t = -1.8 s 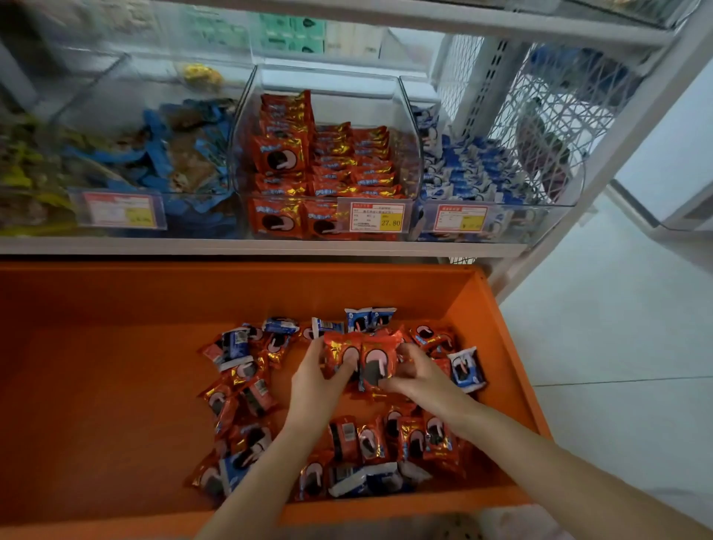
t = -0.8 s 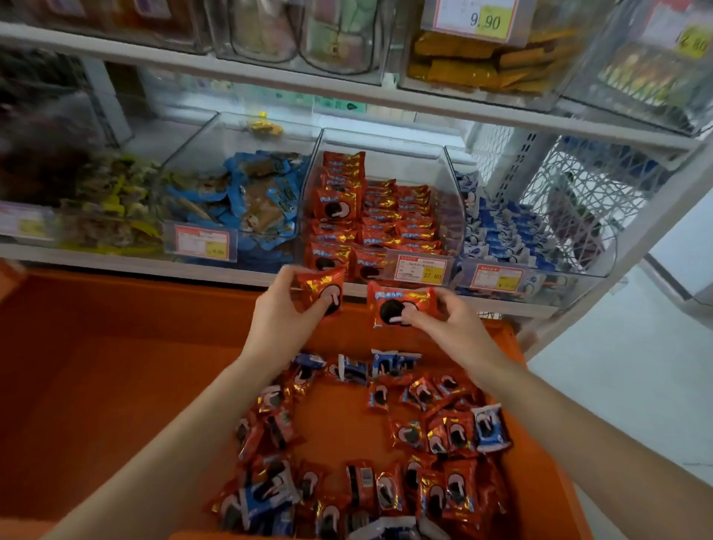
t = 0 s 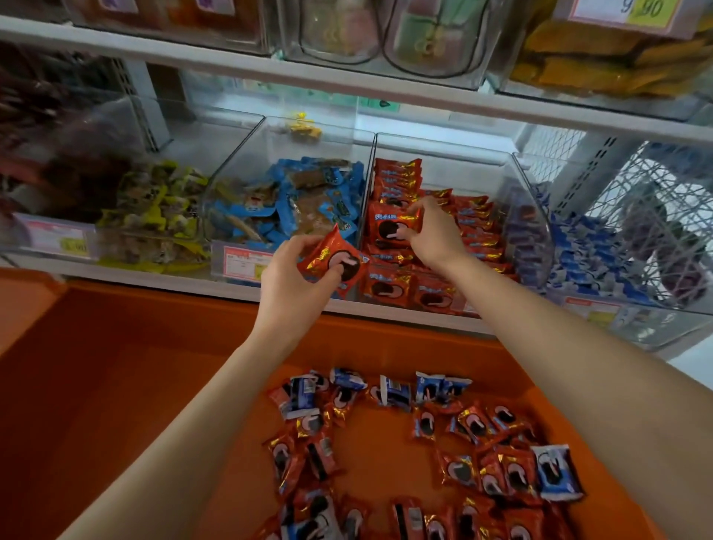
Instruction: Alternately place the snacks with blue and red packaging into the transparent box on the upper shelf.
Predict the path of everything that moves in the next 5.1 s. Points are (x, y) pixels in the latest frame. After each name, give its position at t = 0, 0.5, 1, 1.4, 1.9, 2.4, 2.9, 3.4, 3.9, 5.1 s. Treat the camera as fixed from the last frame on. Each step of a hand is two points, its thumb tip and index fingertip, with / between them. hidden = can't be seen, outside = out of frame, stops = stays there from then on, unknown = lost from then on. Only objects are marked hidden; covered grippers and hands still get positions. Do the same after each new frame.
red cookie packet: (336, 259) (351, 261) (393, 285) (430, 304) (453, 268) (407, 230) (391, 238) stops
red cookie packet: (408, 520) (408, 520) (408, 520) (408, 520) (408, 520) (408, 520) (408, 520) (408, 520) (408, 520) (413, 534)
left hand: (343, 258)/(329, 237) (356, 262)/(341, 239) (388, 287)/(373, 272) (440, 306)/(421, 283) (419, 284)/(411, 251) (406, 305)/(403, 256) (403, 308)/(399, 261) (407, 305)/(401, 258) (408, 347)/(406, 307) (422, 528)/(412, 505)
right hand: (399, 223)/(410, 206) (393, 231)/(402, 213) (407, 285)/(400, 263) (437, 302)/(433, 274) (462, 267)/(465, 259) (412, 223)/(418, 224) (397, 237)/(403, 230) (415, 229)/(427, 203) (492, 348)/(478, 318) (469, 517)/(469, 497)

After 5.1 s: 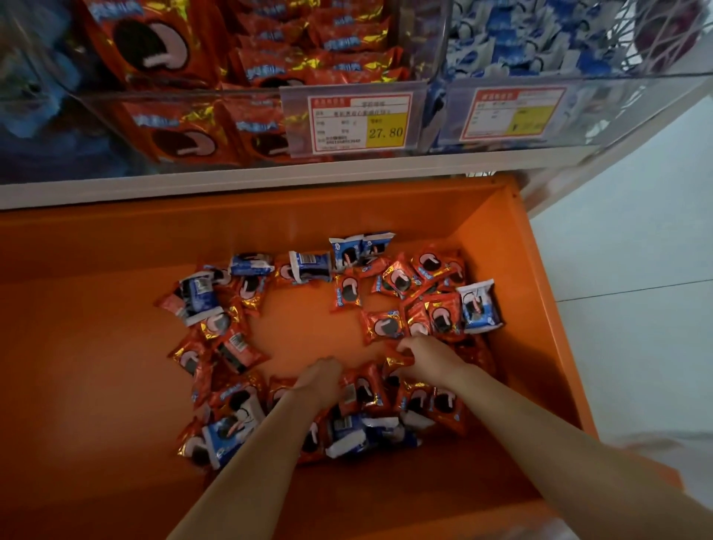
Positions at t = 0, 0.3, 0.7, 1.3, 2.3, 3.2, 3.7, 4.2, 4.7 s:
red cookie packet: (398, 365) (398, 356) (398, 339) (410, 385) (283, 222) (160, 61) (59, 32) (59, 32) hidden
red cookie packet: (344, 392) (338, 384) (337, 320) (364, 395) (160, 287) (95, 168) (71, 128) (222, 10) (127, 53)
left hand: (351, 387)/(343, 367) (345, 374)/(338, 362) (335, 314)/(330, 305) (367, 396)/(372, 382) (194, 278)/(169, 230) (112, 172)/(91, 128) (91, 129)/(44, 84) (145, 121)/(93, 29) (154, 168)/(86, 44)
right hand: (392, 369)/(395, 349) (391, 353)/(401, 339) (397, 325)/(408, 318) (392, 359)/(390, 333) (304, 233)/(317, 200) (166, 61)/(178, 13) (112, 130)/(109, 70) (236, 37)/(256, 5) (137, 49)/(139, 12)

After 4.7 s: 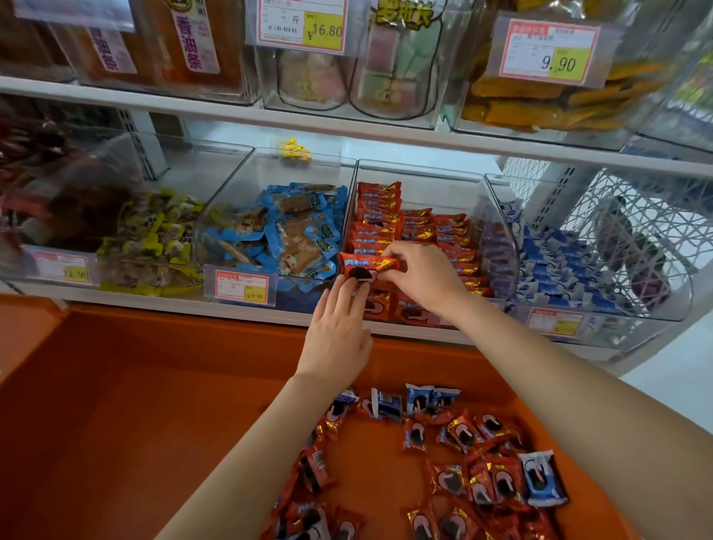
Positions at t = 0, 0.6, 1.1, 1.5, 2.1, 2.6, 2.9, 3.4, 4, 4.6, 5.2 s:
red cookie packet: (422, 523) (422, 523) (422, 523) (422, 523) (422, 523) (426, 528) outside (421, 497) (437, 464) (464, 441) (476, 428)
red cookie packet: (458, 523) (458, 523) (458, 523) (458, 523) (458, 523) (458, 526) (460, 536) (458, 482) (475, 475) (504, 452) (516, 455)
left hand: (370, 317)/(366, 267) (369, 318)/(368, 269) (369, 317)/(367, 269) (362, 336)/(363, 304) (415, 488)/(411, 458) (431, 539)/(421, 495) outside/(430, 528) (423, 495)/(417, 476) (447, 458)/(438, 451) (470, 435)/(459, 400) (484, 467)/(474, 402)
right hand: (377, 269)/(379, 255) (393, 277)/(376, 251) (404, 291)/(371, 257) (452, 366)/(424, 330) (469, 509)/(460, 477) (457, 526)/(458, 500) (458, 537)/(457, 527) (455, 482)/(463, 476) (467, 464)/(470, 442) (488, 456)/(494, 437) (495, 435)/(489, 423)

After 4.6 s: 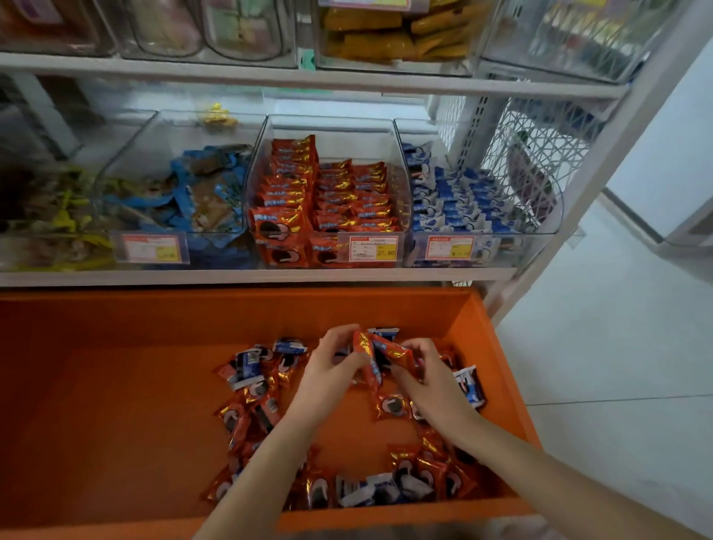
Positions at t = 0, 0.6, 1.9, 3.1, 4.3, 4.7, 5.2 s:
red cookie packet: (364, 354) (365, 339) (279, 173) (276, 173) (320, 166) (347, 157) (340, 157)
red cookie packet: (396, 356) (396, 353) (356, 169) (337, 149) (331, 141) stops
left hand: (370, 348)/(361, 322) (375, 369)/(361, 317) (283, 184)/(275, 171) (283, 182)/(274, 172) (314, 171)/(308, 157) (308, 197)/(305, 203) (309, 201)/(303, 205)
right hand: (386, 363)/(393, 348) (380, 341)/(382, 335) (351, 170)/(360, 169) (342, 147)/(353, 131) (321, 173)/(330, 166) (347, 153)/(360, 163) (342, 151)/(358, 158)

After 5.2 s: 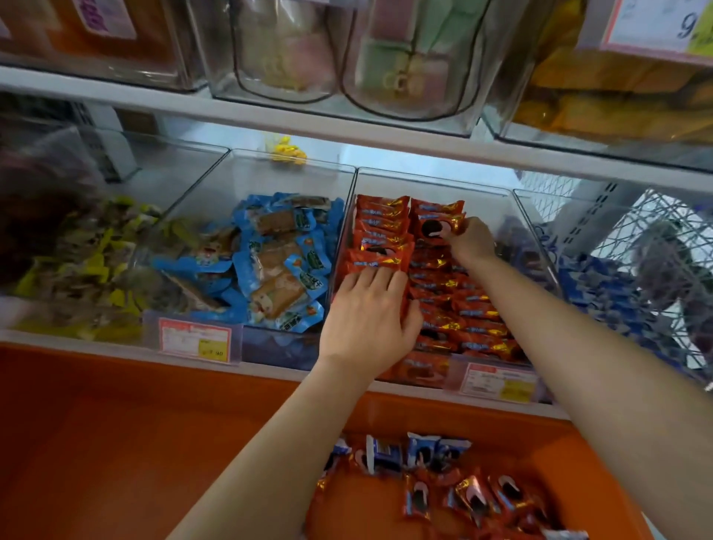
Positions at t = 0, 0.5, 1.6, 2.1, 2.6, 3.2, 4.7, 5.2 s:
red cookie packet: (509, 490) (509, 490) (509, 490) (509, 490) (509, 490) (506, 495) (506, 521) outside
red cookie packet: (417, 497) (417, 497) (417, 497) (417, 497) (417, 497) (422, 493) (456, 524) outside
left hand: (413, 297)/(396, 294) (417, 300)/(398, 290) (422, 361)/(434, 330) (411, 502)/(411, 478) outside/(388, 503) (423, 499)/(404, 469) (474, 539)/(443, 488) outside
right hand: (440, 219)/(456, 227) (438, 219)/(474, 210) (487, 395)/(478, 349) (509, 528)/(490, 488) (511, 519)/(516, 472) (505, 514)/(516, 481) outside/(523, 495) outside/(579, 525)

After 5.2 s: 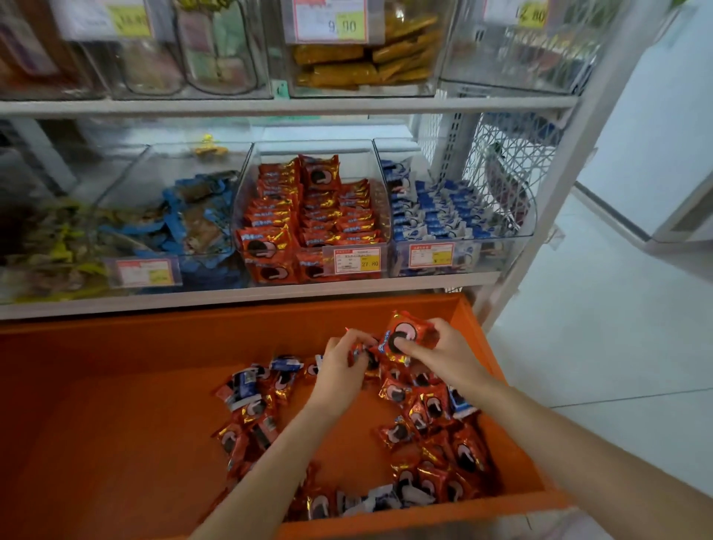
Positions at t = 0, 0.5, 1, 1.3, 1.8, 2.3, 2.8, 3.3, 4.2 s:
red cookie packet: (405, 336) (404, 334) (390, 335) (415, 273) (347, 202) (342, 187) (327, 183) (318, 181) (304, 178)
red cookie packet: (364, 356) (358, 334) (346, 321) (312, 259) (275, 196) (280, 197) (281, 196) (281, 196) (292, 201)
left hand: (365, 348)/(378, 337) (377, 329)/(375, 322) (356, 321)/(362, 313) (320, 267)/(303, 236) (285, 195)/(264, 184) (290, 211)/(274, 196) (290, 209)/(274, 197) (290, 209)/(276, 196) (293, 215)/(285, 191)
right hand: (391, 340)/(410, 328) (391, 336)/(411, 311) (378, 340)/(391, 317) (408, 280)/(419, 259) (344, 203)/(357, 188) (340, 187)/(350, 188) (327, 180)/(343, 172) (320, 184)/(331, 168) (311, 196)/(317, 195)

